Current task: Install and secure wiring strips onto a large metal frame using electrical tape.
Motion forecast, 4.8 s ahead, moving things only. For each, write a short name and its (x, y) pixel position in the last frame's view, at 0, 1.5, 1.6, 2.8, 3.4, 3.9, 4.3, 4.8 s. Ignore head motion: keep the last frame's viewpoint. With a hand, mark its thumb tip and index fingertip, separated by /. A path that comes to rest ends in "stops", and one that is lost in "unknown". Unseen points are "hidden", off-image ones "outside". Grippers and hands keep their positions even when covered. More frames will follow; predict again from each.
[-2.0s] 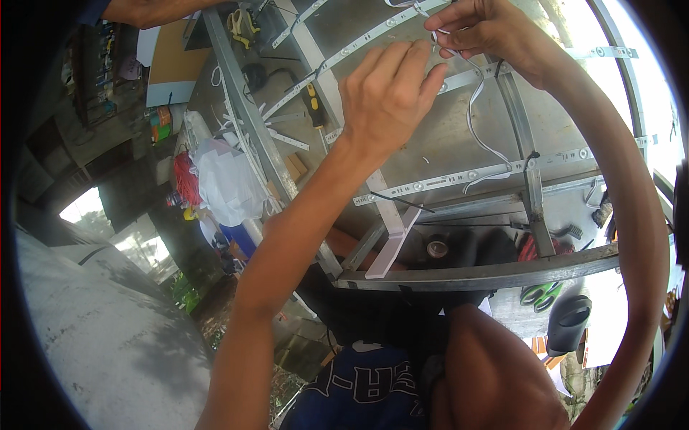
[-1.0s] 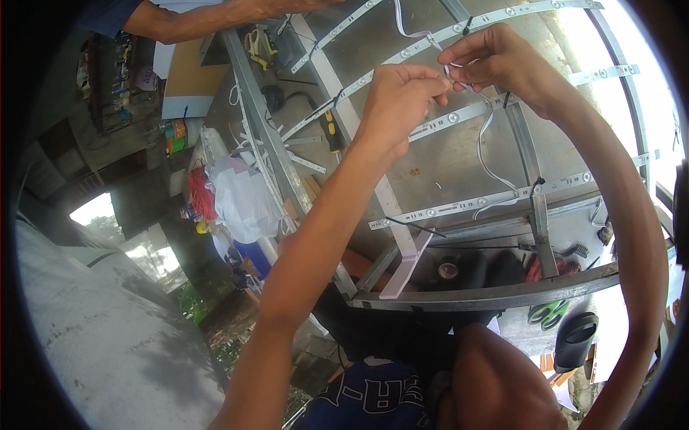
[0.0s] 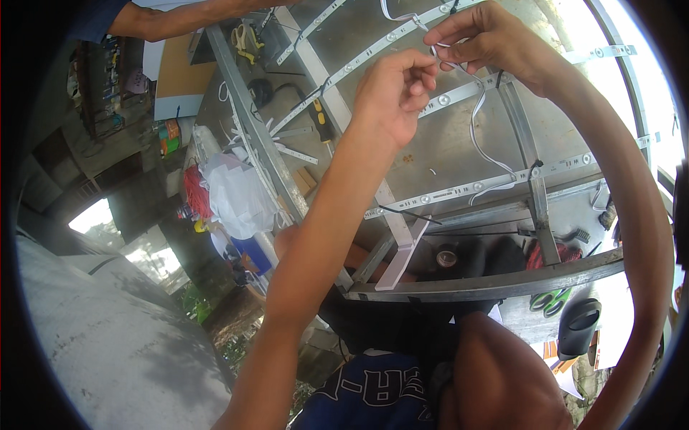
left hand: (434, 53)/(438, 60) (447, 68)/(440, 61) (444, 68)/(440, 62) (435, 53)/(431, 68) (448, 55)/(450, 66) (441, 54)/(445, 57) stops

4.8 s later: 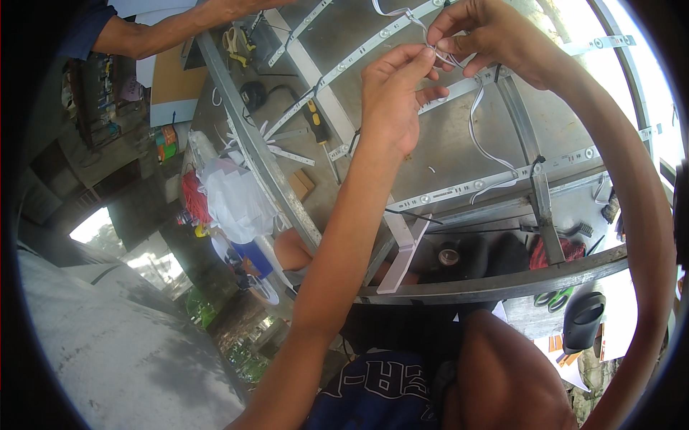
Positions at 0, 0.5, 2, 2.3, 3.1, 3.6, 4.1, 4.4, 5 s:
left hand: (430, 51)/(440, 53) (432, 53)/(441, 52) (425, 71)/(437, 56) (421, 68)/(437, 58) (425, 60)/(443, 60) (421, 49)/(437, 57) (401, 43)/(442, 52) (390, 45)/(439, 51) (405, 54)/(439, 55)
right hand: (444, 49)/(434, 49) (457, 55)/(444, 51) (451, 53)/(447, 47) (443, 57)/(468, 60) (447, 59)/(455, 55) (449, 49)/(447, 44) stops

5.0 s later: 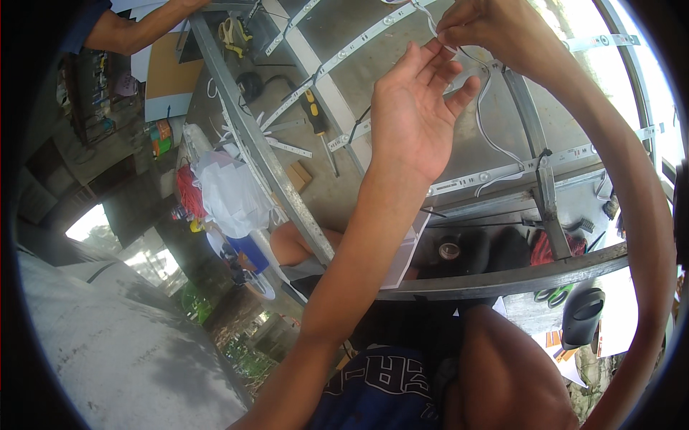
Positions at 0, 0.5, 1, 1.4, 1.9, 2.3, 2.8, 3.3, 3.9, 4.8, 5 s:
left hand: (410, 42)/(445, 45) (428, 30)/(440, 38) (439, 27)/(443, 35) (447, 25)/(447, 30) (447, 27)/(447, 31) (437, 26)/(446, 27) (439, 24)/(447, 27) (436, 24)/(445, 28) (436, 25)/(444, 25) (443, 37)/(439, 29) (446, 35)/(440, 30)
right hand: (459, 41)/(454, 33) (465, 25)/(454, 16) (459, 32)/(453, 17) (460, 34)/(451, 20) (455, 32)/(449, 20) (461, 29)/(450, 16) (458, 29)/(454, 16) (456, 33)/(456, 21) (447, 30)/(452, 15) (463, 37)/(462, 28) (462, 37)/(460, 34)

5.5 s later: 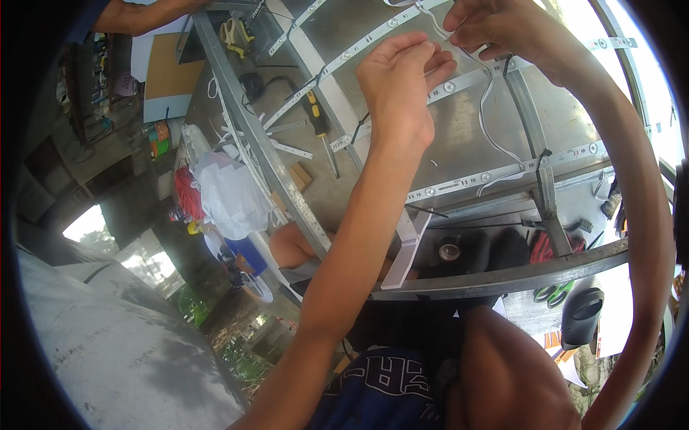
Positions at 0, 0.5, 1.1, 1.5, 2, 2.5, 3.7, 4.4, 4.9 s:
left hand: (435, 43)/(431, 36) (442, 47)/(443, 41) (450, 43)/(459, 37) (451, 40)/(462, 35) (448, 33)/(447, 39) (444, 39)/(447, 42) (452, 38)/(414, 27) (450, 41)/(408, 28) (459, 37)/(408, 22)
right hand: (464, 40)/(460, 36) (463, 35)/(460, 44) (467, 31)/(462, 42) (468, 31)/(458, 30) (470, 46)/(463, 35) (464, 47)/(458, 34) (469, 26)/(466, 33) stops

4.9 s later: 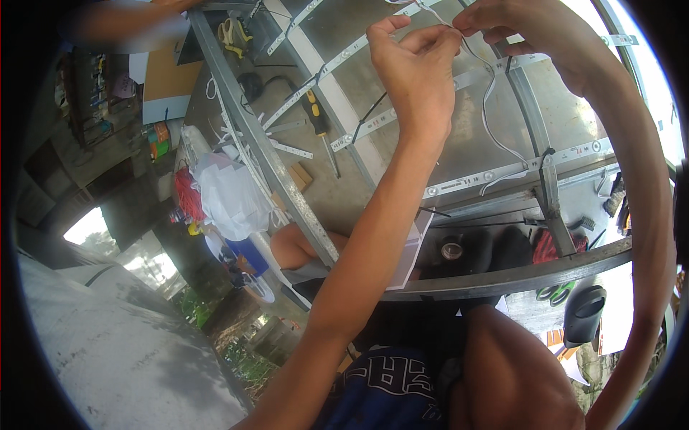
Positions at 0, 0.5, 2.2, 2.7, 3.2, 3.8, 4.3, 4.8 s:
white two-strand wire: (407, 2) (410, 2) (420, 6) (421, 5) (422, 4) (425, 7) (421, 5) outside
left hand: (460, 34)/(408, 19) (459, 37)/(411, 22) (460, 41)/(427, 28) (463, 44)/(425, 25) (450, 40)/(425, 27) (449, 25)/(446, 39) (434, 28)/(442, 32) (437, 21)/(440, 20)
right hand: (471, 20)/(469, 33) (468, 19)/(466, 29) (467, 29)/(469, 40) (470, 30)/(473, 41) (471, 30)/(473, 39) (481, 61)/(482, 60) (483, 57)/(483, 53) (485, 59)/(486, 51)

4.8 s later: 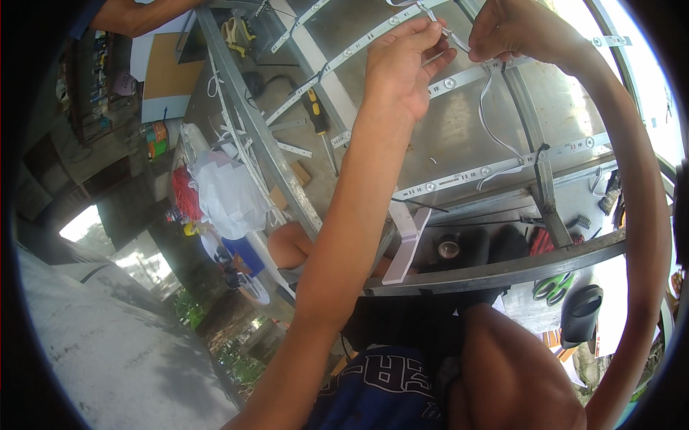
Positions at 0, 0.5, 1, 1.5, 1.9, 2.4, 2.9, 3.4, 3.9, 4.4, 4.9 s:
white two-strand wire: (410, 3) (411, 2) (413, 3) (412, 5) (421, 7) (441, 15) hidden hidden hidden (414, 5) (406, 3)
piece of black electrical tape: hidden hidden hidden (427, 291) (427, 291) (427, 291) (427, 291) (427, 291) (435, 293) (433, 131) (424, 46)
left hand: (438, 24)/(440, 23) (441, 26)/(444, 22) (439, 31)/(420, 21) (441, 30)/(411, 17) (447, 42)/(406, 23) (442, 32)/(417, 19) (438, 87)/(416, 55) (425, 340)/(432, 327) (430, 306)/(433, 298) (418, 160)/(414, 138) (441, 97)/(415, 53)
right hand: (483, 60)/(484, 53) (467, 37)/(465, 39) (467, 33)/(470, 38) (465, 27)/(471, 30) (478, 27)/(485, 27) (475, 26)/(482, 26) (466, 14)/(473, 7) (456, 13)/(458, 2) (457, 8)/(457, 2) (467, 32)/(459, 23) (460, 38)/(455, 33)

